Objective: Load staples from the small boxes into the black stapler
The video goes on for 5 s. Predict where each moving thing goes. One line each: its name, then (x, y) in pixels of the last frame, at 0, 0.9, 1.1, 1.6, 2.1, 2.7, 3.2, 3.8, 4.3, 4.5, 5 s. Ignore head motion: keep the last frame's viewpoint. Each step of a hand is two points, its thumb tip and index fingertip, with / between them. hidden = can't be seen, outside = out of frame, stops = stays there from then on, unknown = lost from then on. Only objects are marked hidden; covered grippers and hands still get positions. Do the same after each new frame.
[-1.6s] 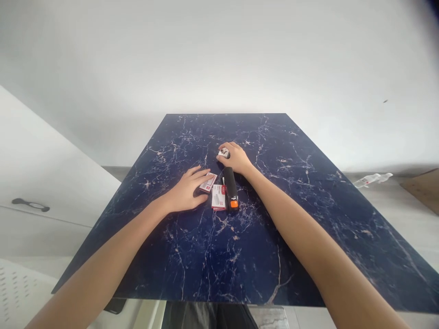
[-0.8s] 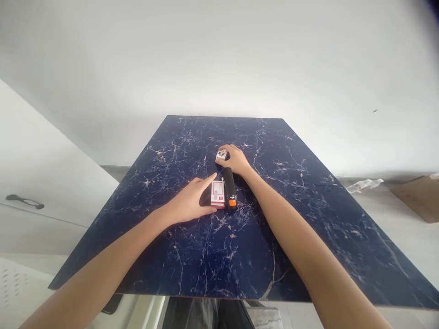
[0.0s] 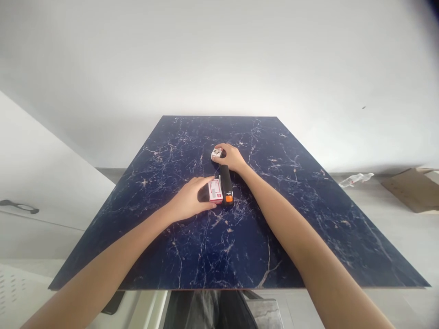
black stapler with orange button: (226, 185) (226, 185) (226, 185) (226, 185) (235, 177) (321, 156) (321, 161) stops
larger white and red staple box: (216, 199) (215, 201) (215, 201) (215, 201) (223, 197) (304, 169) (307, 169) stops
small red-edged staple box: (215, 189) (214, 190) (214, 190) (214, 190) (224, 187) (307, 163) stops
small white box with black picture: (217, 153) (218, 149) (214, 141) (211, 175) (222, 172) (303, 153) (300, 155) stops
left hand: (215, 204)/(215, 176) (212, 197)/(208, 167) (196, 174)/(194, 160) (201, 191)/(208, 172) (222, 202)/(223, 172) (305, 177)/(302, 152) (262, 178)/(265, 172) (230, 186)/(226, 190) (231, 189)/(227, 191) (229, 195)/(232, 193) (222, 190)/(227, 185)
right hand: (214, 158)/(215, 149) (217, 151)/(220, 141) (212, 151)/(208, 136) (219, 157)/(217, 152) (233, 182)/(234, 175) (320, 157)/(314, 163) (308, 162)/(300, 160) (236, 192)/(236, 194) (236, 193)/(231, 192) (234, 195)/(230, 196) (257, 169)/(251, 165)

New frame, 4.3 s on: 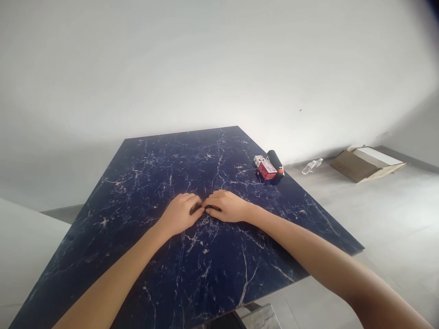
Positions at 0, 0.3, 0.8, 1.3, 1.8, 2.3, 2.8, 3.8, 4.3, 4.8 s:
black stapler with orange button: (276, 163) (276, 163) (276, 163) (264, 160) (165, 191) (142, 194) (142, 194) (151, 189) stops
larger white and red staple box: (268, 173) (268, 173) (268, 173) (260, 174) (154, 205) (129, 211) (128, 210) (128, 204) stops
small red-edged staple box: (268, 166) (268, 166) (268, 166) (259, 169) (154, 196) (129, 203) (128, 201) (129, 196) (129, 198) (112, 202)
small white box with black picture: (259, 161) (259, 161) (259, 161) (249, 163) (157, 183) (134, 188) (135, 187) (139, 183) stops
left hand: (203, 207)/(200, 210) (201, 215)/(204, 211) (192, 211)/(198, 205) (129, 200)/(129, 188) (124, 202)/(129, 198) (135, 208)/(130, 193) (136, 211)/(130, 191) (127, 204)/(129, 195) (125, 203)/(124, 195) (99, 202)/(102, 199)
right hand: (207, 210)/(203, 210) (205, 214)/(203, 215) (223, 183)/(217, 179) (258, 165)/(262, 160) (152, 188)/(170, 172) (147, 173)/(148, 179) (154, 178)/(149, 182) (165, 177)/(160, 176) (172, 179)/(161, 181) (170, 179)/(161, 176)

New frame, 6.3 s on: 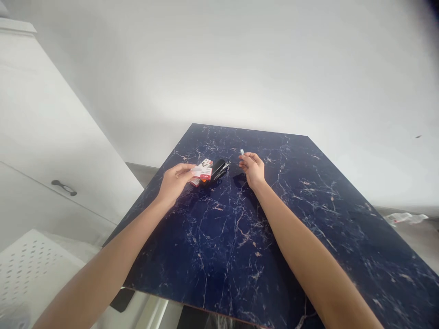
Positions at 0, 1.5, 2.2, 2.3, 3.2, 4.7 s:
larger white and red staple box: (202, 173) (220, 186) (218, 183) (218, 184) (219, 190) (223, 188)
silver strip of staples: (242, 153) (232, 180) (233, 183) (233, 182) hidden hidden
left hand: (196, 171)/(196, 169) (214, 186)/(214, 180) (213, 185)/(210, 182) (214, 186)/(213, 182) (216, 187)/(216, 184) (213, 185)/(217, 182)
right hand: (243, 156)/(245, 155) (234, 183)/(234, 180) (238, 183)/(235, 180) (238, 183)/(234, 179) (237, 186)/(234, 178) (242, 180)/(241, 182)

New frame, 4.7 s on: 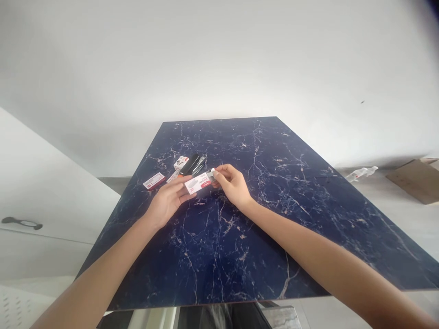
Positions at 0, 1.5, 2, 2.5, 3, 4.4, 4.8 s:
larger white and red staple box: (198, 184) (203, 194) (215, 204) (206, 219) (210, 218) (198, 191) (194, 191)
left hand: (186, 183)/(192, 178) (205, 206)/(203, 182) (192, 193)/(197, 187) (201, 204)/(213, 201) (205, 204)/(212, 199) (199, 196)/(200, 185) (197, 194)/(194, 186)
right hand: (214, 172)/(216, 174) (219, 185)/(216, 182) (225, 186)/(218, 180) (211, 194)/(206, 190) (213, 193)/(207, 191) (210, 188)/(209, 186) (207, 193)/(207, 190)

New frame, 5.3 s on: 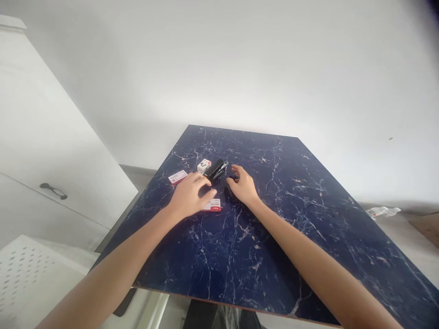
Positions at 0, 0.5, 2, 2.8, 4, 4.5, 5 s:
black stapler with orange button: (215, 171) (212, 174) (269, 192) (257, 190) stops
larger white and red staple box: (212, 206) (212, 206) (212, 206) (212, 206) (249, 200) (244, 198) (246, 195)
small red-edged staple box: (178, 177) (178, 177) (215, 202) hidden hidden (228, 208) (228, 208)
small red-edged staple box: (201, 177) (201, 177) (201, 177) (247, 224) (267, 214) stops
small white box with black picture: (204, 165) (204, 165) (204, 165) (234, 203) (249, 207) stops
left hand: (213, 190)/(210, 189) (204, 189)/(207, 174) (223, 207)/(229, 182) (238, 211)/(242, 197) (244, 196)/(245, 193) (234, 190)/(239, 190) (238, 191)/(237, 189)
right hand: (229, 179)/(230, 166) (226, 181)/(218, 160) (276, 202)/(273, 197) (250, 246)/(245, 245) (266, 202)/(266, 186) (268, 203)/(263, 200) (281, 191)/(281, 197)

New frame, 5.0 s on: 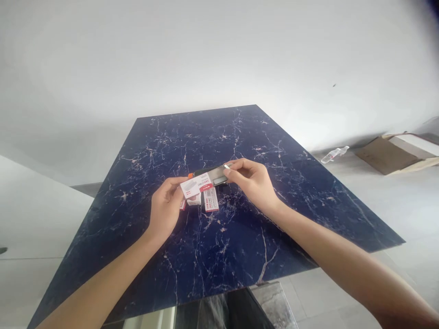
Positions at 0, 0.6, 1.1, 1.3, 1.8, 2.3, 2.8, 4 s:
larger white and red staple box: (196, 186) (191, 179) (204, 186) (204, 190) (208, 189) (207, 192) (211, 195) (219, 219)
silver strip of staples: hidden (243, 163) hidden hidden hidden hidden hidden (227, 176)
left hand: (185, 184)/(187, 181) (182, 181)/(181, 178) (195, 194)/(197, 180) (195, 199)/(199, 183) (201, 205)/(200, 187) (201, 206)/(203, 191) (205, 205)/(210, 190) (187, 184)/(189, 175)
right hand: (226, 171)/(229, 177) (244, 160)/(252, 161) (225, 169)/(226, 179) (227, 179)/(226, 187) (222, 173)/(221, 188) (220, 180)/(219, 194) (221, 179)/(219, 195) (232, 179)/(232, 169)

